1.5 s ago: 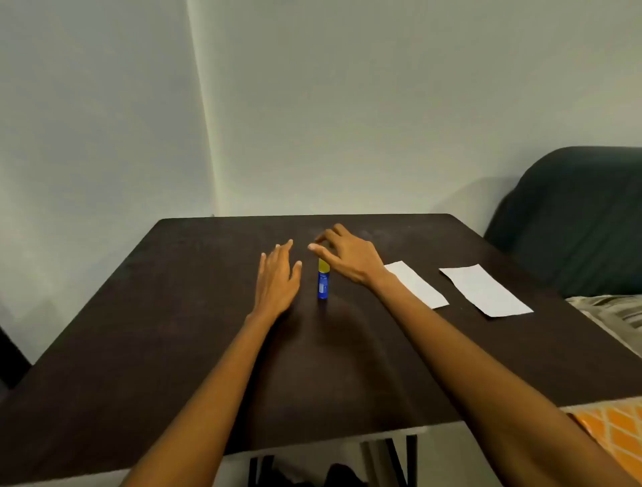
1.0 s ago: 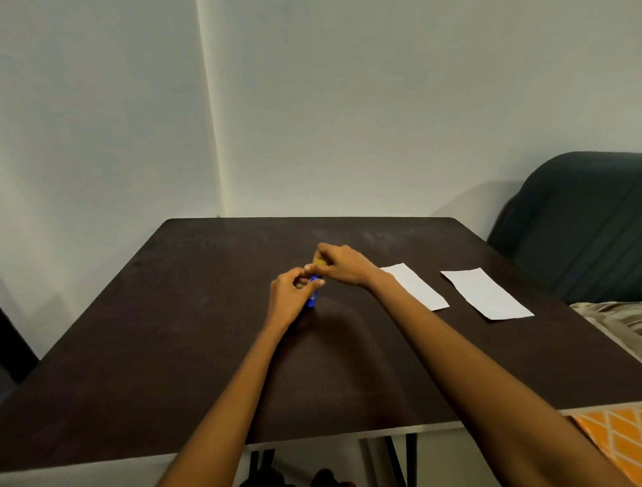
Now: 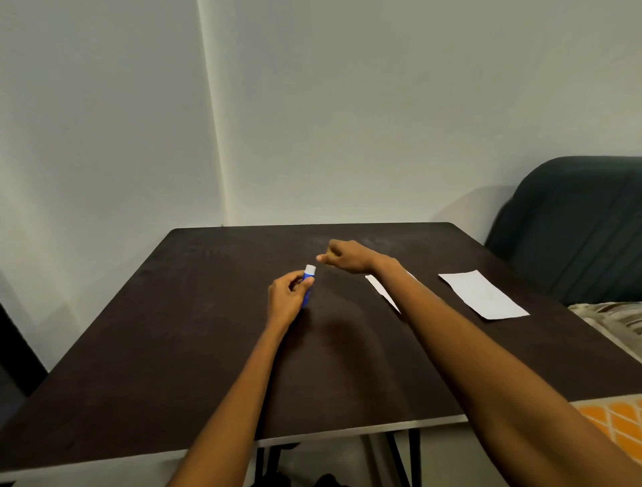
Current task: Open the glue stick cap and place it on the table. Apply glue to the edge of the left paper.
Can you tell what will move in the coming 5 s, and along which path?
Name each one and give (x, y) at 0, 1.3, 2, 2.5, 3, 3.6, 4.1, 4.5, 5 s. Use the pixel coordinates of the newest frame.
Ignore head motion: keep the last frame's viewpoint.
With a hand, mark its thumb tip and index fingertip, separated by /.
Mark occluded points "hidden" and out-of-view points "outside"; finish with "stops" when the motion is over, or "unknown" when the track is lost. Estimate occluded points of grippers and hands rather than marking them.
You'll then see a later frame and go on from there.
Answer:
blue glue stick: (307, 285) (276, 269) (288, 269) (282, 268) (281, 268) (282, 267) (291, 267) (292, 266) (284, 268)
left hand: (310, 281)/(308, 274) (273, 262)/(270, 260) (284, 263)/(281, 255) (279, 262)/(274, 252) (281, 262)/(276, 254) (285, 262)/(277, 255) (293, 263)/(284, 255) (295, 265)/(286, 253) (285, 262)/(277, 256)
right hand: (317, 255)/(333, 260) (285, 283)/(283, 277) (301, 265)/(291, 287) (293, 265)/(283, 287) (293, 272)/(282, 277) (295, 274)/(285, 282) (300, 265)/(288, 285) (300, 270)/(282, 273) (299, 270)/(289, 284)

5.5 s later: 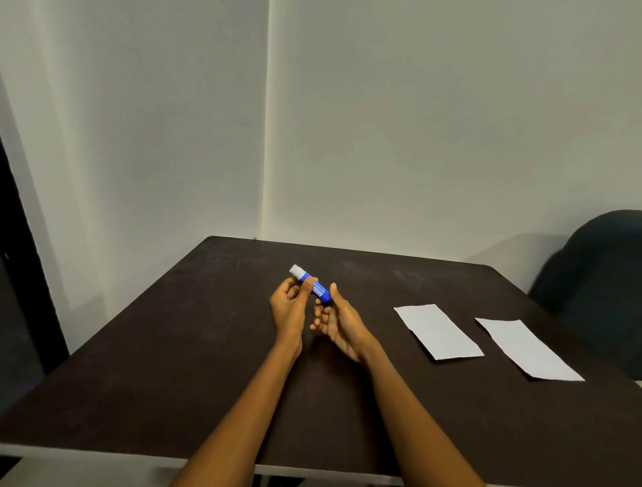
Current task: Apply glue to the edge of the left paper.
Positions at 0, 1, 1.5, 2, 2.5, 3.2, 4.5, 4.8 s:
blue glue stick: (313, 285) (352, 253) (324, 300) (322, 313) (321, 312) (321, 312) (321, 312) (394, 281)
white paper sheet: (438, 331) (438, 331) (438, 331) (438, 331) (438, 331) (440, 324) (409, 359) (409, 359)
left hand: (312, 279)/(311, 275) (354, 244)/(346, 238) (328, 303)/(321, 293) (326, 317)/(319, 301) (323, 302)/(306, 288) (431, 318)/(414, 310) (365, 357)/(357, 338) (367, 338)/(358, 315)
right hand: (330, 284)/(311, 303) (357, 269)/(334, 280) (316, 327)/(318, 312) (318, 331)/(316, 327) (353, 331)/(352, 303) (456, 336)/(456, 322) (312, 313)/(320, 316) (396, 278)/(388, 287)

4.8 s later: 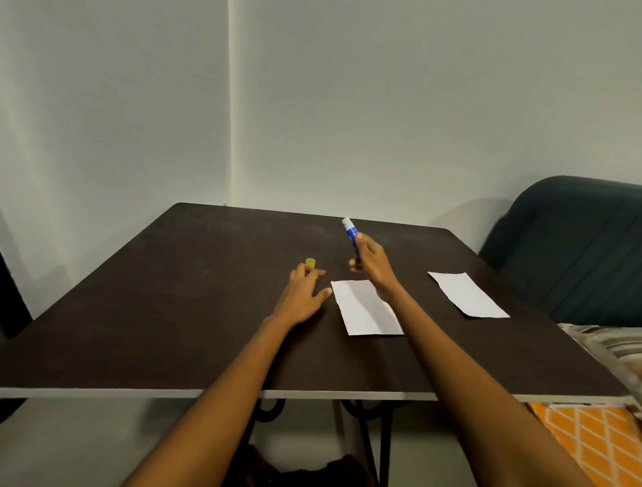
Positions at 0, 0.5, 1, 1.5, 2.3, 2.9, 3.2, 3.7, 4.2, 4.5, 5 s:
blue glue stick: (353, 237) (362, 262) (352, 263) (343, 265) (382, 266) (395, 262) (390, 264) (378, 265) (387, 277) (402, 290) (391, 277)
left hand: (331, 289)/(323, 271) (342, 303)/(338, 288) (345, 306)/(337, 288) (345, 306)/(337, 289) (344, 306)/(337, 288) (338, 288)/(335, 267) (369, 298)/(371, 282) (367, 309)/(366, 290) (367, 306)/(357, 287) stops
right hand: (357, 236)/(349, 244) (361, 258)/(365, 253) (348, 255)/(362, 250) (339, 257)/(350, 245) (377, 259)/(387, 248) (394, 253)/(404, 251) (388, 256)/(397, 248) (373, 258)/(381, 249) (382, 270)/(390, 260) (396, 282)/(404, 271) (388, 271)/(394, 261)

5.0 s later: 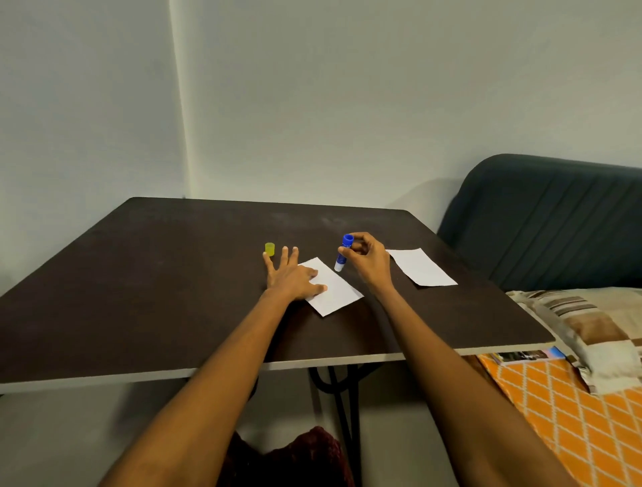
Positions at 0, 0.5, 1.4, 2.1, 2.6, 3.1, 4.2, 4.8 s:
blue glue stick: (343, 253) (336, 257) (361, 255) (336, 247) (339, 253) (357, 262) (345, 250) (356, 262)
white paper sheet: (329, 287) (328, 289) (321, 284) (316, 291) (317, 290) (323, 299) (333, 291) (336, 287)
left hand: (324, 285)/(314, 269) (321, 287)/(311, 270) (332, 297)/(341, 285) (331, 291)/(333, 276) (331, 290)/(328, 274) (335, 286)/(318, 270) (338, 294)/(329, 272) (339, 283)/(315, 275)
right hand: (341, 248)/(348, 239) (332, 252)/(339, 243) (360, 247)/(367, 238) (334, 241)/(342, 233) (336, 247)/(343, 238) (354, 253)/(362, 244) (341, 244)/(350, 235) (353, 256)/(359, 246)

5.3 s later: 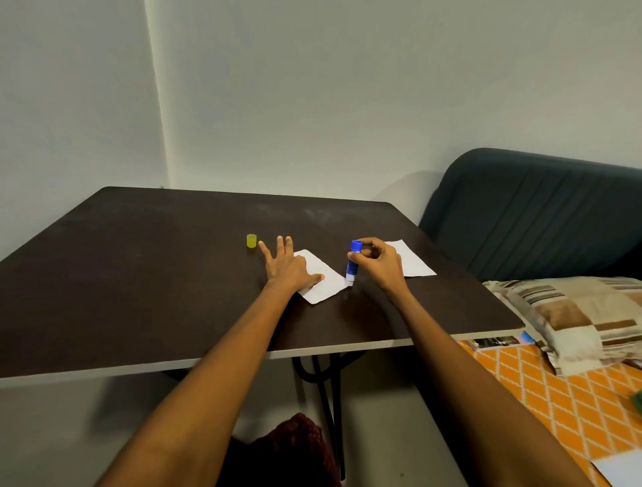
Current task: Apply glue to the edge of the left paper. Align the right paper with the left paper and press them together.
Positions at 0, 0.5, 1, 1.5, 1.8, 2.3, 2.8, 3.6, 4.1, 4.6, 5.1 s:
blue glue stick: (353, 262) (326, 217) (290, 211) (285, 217) (291, 217) stops
white paper sheet: (317, 277) (305, 283) (299, 286) (299, 286) (299, 286) (299, 286) (299, 286) (299, 286) (299, 286) (304, 297) (305, 298)
white paper sheet: (412, 259) (412, 259) (412, 259) (412, 259) (412, 259) (398, 257) (393, 253) (320, 266) (322, 264) (303, 256) (303, 257)
left hand: (321, 275)/(300, 267) (306, 257)/(301, 246) (274, 207)/(287, 215) (274, 213)/(278, 219) (316, 219)/(317, 214) (385, 243)/(374, 245) (386, 257)/(382, 256) (315, 238)/(303, 245) (273, 244)/(262, 253) (268, 261)/(264, 255) (262, 254)/(259, 250)
right hand: (351, 252)/(357, 244) (327, 229)/(331, 231) (290, 233)/(291, 225) (289, 240)/(293, 225) (367, 235)/(368, 225) (402, 260)/(426, 252) (394, 254)/(403, 248) (328, 239)/(329, 238) (336, 251)/(334, 258) (318, 252)/(312, 258) (318, 252)/(313, 258)

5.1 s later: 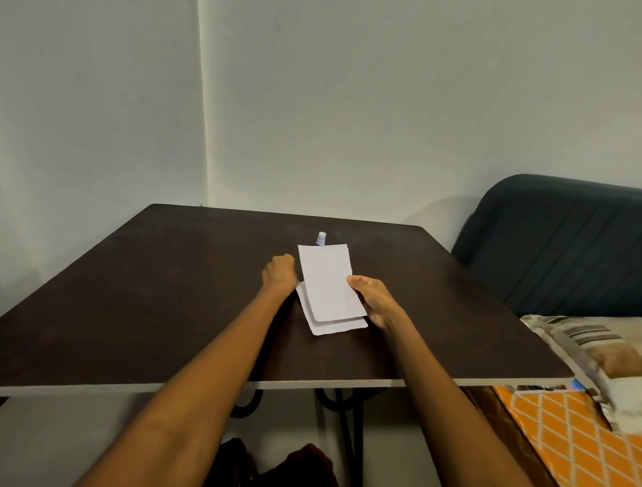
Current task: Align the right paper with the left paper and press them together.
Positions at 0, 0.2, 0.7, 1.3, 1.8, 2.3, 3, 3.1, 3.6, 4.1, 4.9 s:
white paper sheet: (330, 324) (338, 324) (330, 321) (347, 322) (307, 288) (297, 276) (322, 316) (322, 318) (322, 317) hidden hidden
white paper sheet: (330, 282) (329, 283) (331, 279) (334, 279) (345, 270) (327, 280) (325, 283) (324, 284) (318, 282) stops
left hand: (291, 276)/(287, 272) (295, 277)/(289, 277) (300, 288)/(298, 289) (309, 280)/(311, 276) (293, 276)/(293, 278) (296, 272)/(296, 274) (299, 274)/(298, 275) (298, 275)/(297, 275) (292, 270)/(294, 272) (305, 282)/(301, 286) (302, 284)/(297, 287)
right hand: (346, 278)/(340, 283) (346, 278)/(340, 283) (349, 276)/(342, 280) (353, 275)/(347, 280) (360, 272)/(354, 276) (343, 273)/(341, 279) (339, 275)/(340, 280) (338, 277)/(339, 283) (335, 279)/(337, 287) (338, 279)/(339, 286) (338, 287)/(349, 275)

